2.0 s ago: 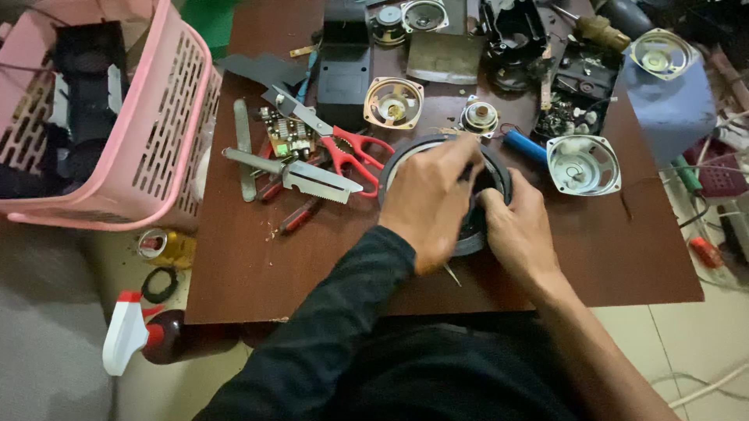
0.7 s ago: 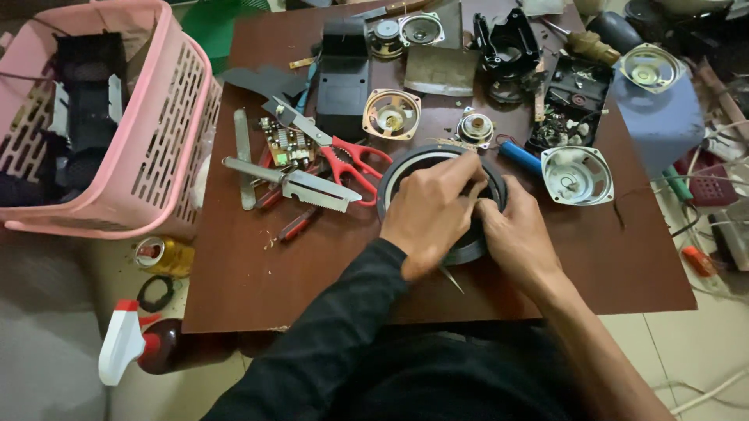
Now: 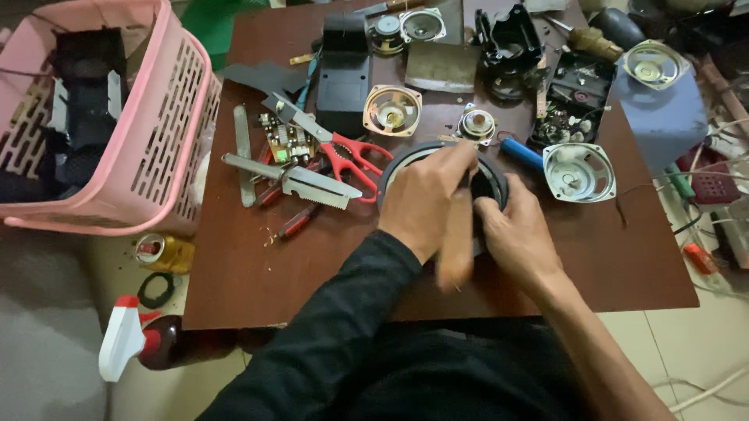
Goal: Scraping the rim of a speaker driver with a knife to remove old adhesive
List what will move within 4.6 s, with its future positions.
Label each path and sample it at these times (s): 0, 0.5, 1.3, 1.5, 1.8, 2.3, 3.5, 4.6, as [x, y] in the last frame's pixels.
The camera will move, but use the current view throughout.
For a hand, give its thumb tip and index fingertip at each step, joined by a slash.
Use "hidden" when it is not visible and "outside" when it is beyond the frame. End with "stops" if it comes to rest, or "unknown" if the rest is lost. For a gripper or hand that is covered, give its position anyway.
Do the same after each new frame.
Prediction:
wooden-handled knife: [459, 220] [435, 230] [440, 228] [439, 205] [438, 211] hidden [359, 151] [455, 220]
left hand: [463, 180]/[471, 169] [478, 179]/[481, 175] [484, 184]/[482, 177] [479, 173]/[475, 170] [468, 167]/[468, 167] [471, 165]/[471, 167] [446, 151]/[444, 142] [451, 185]/[459, 164]
right hand: [485, 200]/[483, 193] [487, 201]/[481, 194] [489, 200]/[485, 194] [484, 200]/[485, 197] [483, 201]/[486, 198] [484, 202]/[486, 198] [552, 142]/[537, 165] [473, 216]/[497, 180]

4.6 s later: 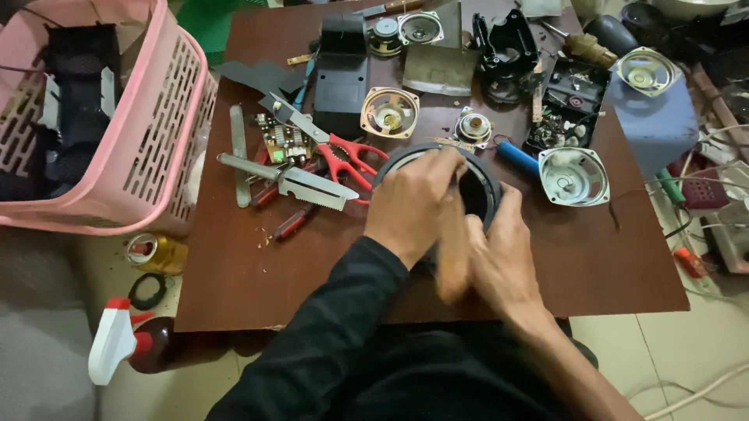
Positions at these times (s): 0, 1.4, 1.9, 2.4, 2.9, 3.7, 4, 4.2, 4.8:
wooden-handled knife: [452, 225] [435, 242] [457, 245] [465, 251] [456, 256] [463, 243] [468, 246] [459, 246] [470, 248]
left hand: [448, 190]/[456, 169] [474, 194]/[478, 182] [463, 205]/[475, 184] [462, 199]/[474, 182] [464, 210]/[484, 197] [452, 190]/[464, 176] [460, 204]/[469, 183] [466, 201]/[477, 184] [460, 196]/[477, 178]
right hand: [469, 221]/[493, 185] [474, 212]/[483, 175] [477, 208]/[482, 171] [474, 207]/[477, 174] [484, 198]/[477, 176] [471, 203]/[468, 170] [477, 204]/[466, 168] stops

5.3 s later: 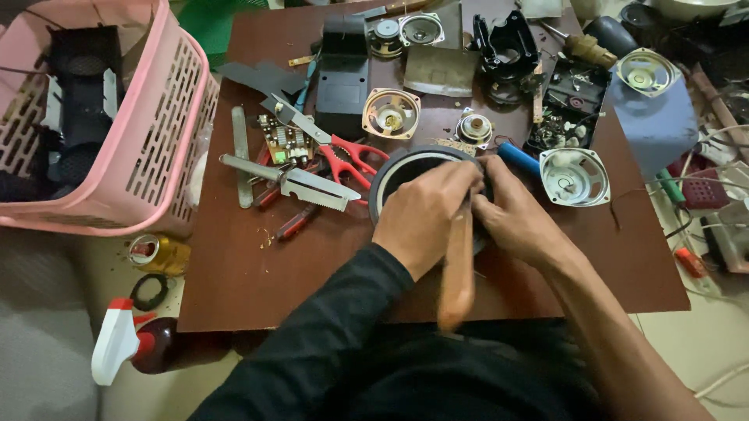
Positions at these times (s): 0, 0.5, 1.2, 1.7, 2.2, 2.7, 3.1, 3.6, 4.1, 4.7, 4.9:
wooden-handled knife: [460, 240] [466, 242] [459, 239] [333, 155] [309, 142] [304, 132] [297, 166] [285, 176] [291, 177] [301, 133] [297, 191]
left hand: [461, 199]/[478, 174] [458, 196]/[471, 177] [473, 196]/[479, 187] [429, 144]/[425, 145] [404, 142]/[400, 142] [383, 145]/[374, 149] [377, 169]/[368, 167] [364, 170]/[355, 172] [363, 166]/[350, 172] [380, 145]/[369, 152] [362, 166]/[358, 170]
right hand: [475, 198]/[465, 173] [474, 201]/[460, 174] [468, 195]/[456, 168] [470, 134]/[453, 138] [501, 113]/[483, 154] [393, 189]/[452, 143] [400, 158]/[422, 145] [430, 148]/[437, 164] [367, 209]/[428, 143] [363, 221]/[421, 148] [368, 234]/[409, 150]

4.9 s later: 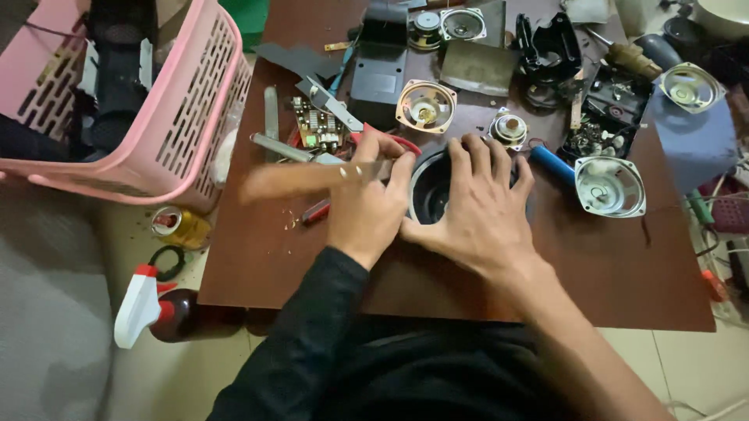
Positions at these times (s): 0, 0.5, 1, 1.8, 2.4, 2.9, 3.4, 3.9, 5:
wooden-handled knife: [337, 175] [372, 267] [378, 252] [310, 207] [307, 190] [315, 177] [309, 162] [330, 167] [336, 167]
left hand: [405, 157]/[400, 160] [413, 215]/[401, 201] [363, 179]/[380, 177] [399, 178]/[379, 193] [399, 174]/[391, 175] [408, 175]/[397, 170] [406, 173]/[395, 164] [425, 157]/[409, 161] [432, 149]/[412, 164]
right hand: [401, 226]/[451, 145] [407, 226]/[447, 143] [395, 229]/[447, 138] [393, 202]/[463, 143] [388, 212]/[474, 140] [389, 212]/[475, 139] [389, 209]/[474, 142] [395, 221]/[472, 143] [392, 214]/[474, 141]

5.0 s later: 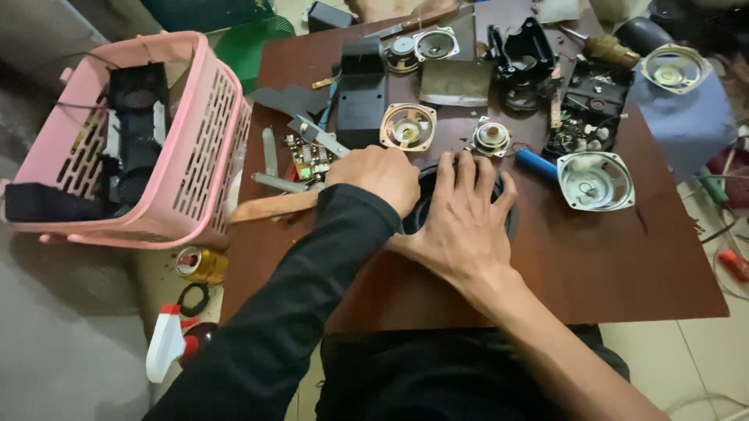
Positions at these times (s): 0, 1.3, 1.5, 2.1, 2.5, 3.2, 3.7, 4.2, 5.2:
wooden-handled knife: [322, 199] [325, 212] [332, 213] [333, 201] [340, 183] [341, 192] [332, 198] [330, 195] [319, 198]
left hand: [407, 171]/[393, 186] [402, 181]/[402, 191] [407, 180]/[410, 191] [412, 177]/[414, 189] [424, 162]/[424, 182] [414, 171]/[419, 185] [408, 177]/[413, 191] [409, 168]/[412, 187] [398, 173]/[398, 189]
right hand: [377, 235]/[447, 158] [429, 219]/[458, 161] [435, 212]/[454, 157] [428, 216]/[456, 158] [415, 223]/[453, 160] [424, 216]/[450, 157] [423, 180]/[456, 155] [422, 211]/[453, 153] [404, 219]/[449, 154]

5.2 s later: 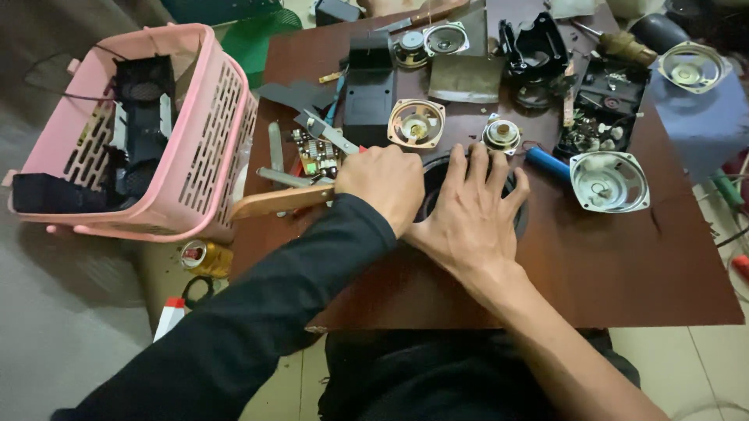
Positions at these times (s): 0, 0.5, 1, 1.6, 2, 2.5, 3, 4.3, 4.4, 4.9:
round black speaker driver: [468, 206] [467, 210] [468, 208] [458, 208] [449, 209] [449, 209] [449, 209] [461, 226] [456, 229] [446, 225]
wooden-handled knife: [324, 194] [339, 185] [339, 179] [341, 234] [346, 245] [365, 248] [351, 208] [409, 216] [426, 216] [480, 251]
left hand: [405, 170]/[405, 187] [429, 156]/[427, 178] [441, 145]/[426, 173] [416, 190]/[409, 202] [407, 197]/[412, 205] [423, 202]/[430, 210] [401, 190]/[391, 177] [457, 180]/[456, 176] [462, 185]/[460, 184] [472, 200]/[472, 197]
right hand: [411, 218]/[458, 152] [410, 223]/[456, 153] [406, 228]/[453, 152] [430, 173]/[429, 169] [461, 143]/[453, 161] [457, 137]/[455, 185] [453, 166]/[457, 188] [482, 197]/[499, 204] [483, 203]/[499, 218] [490, 208]/[502, 230]

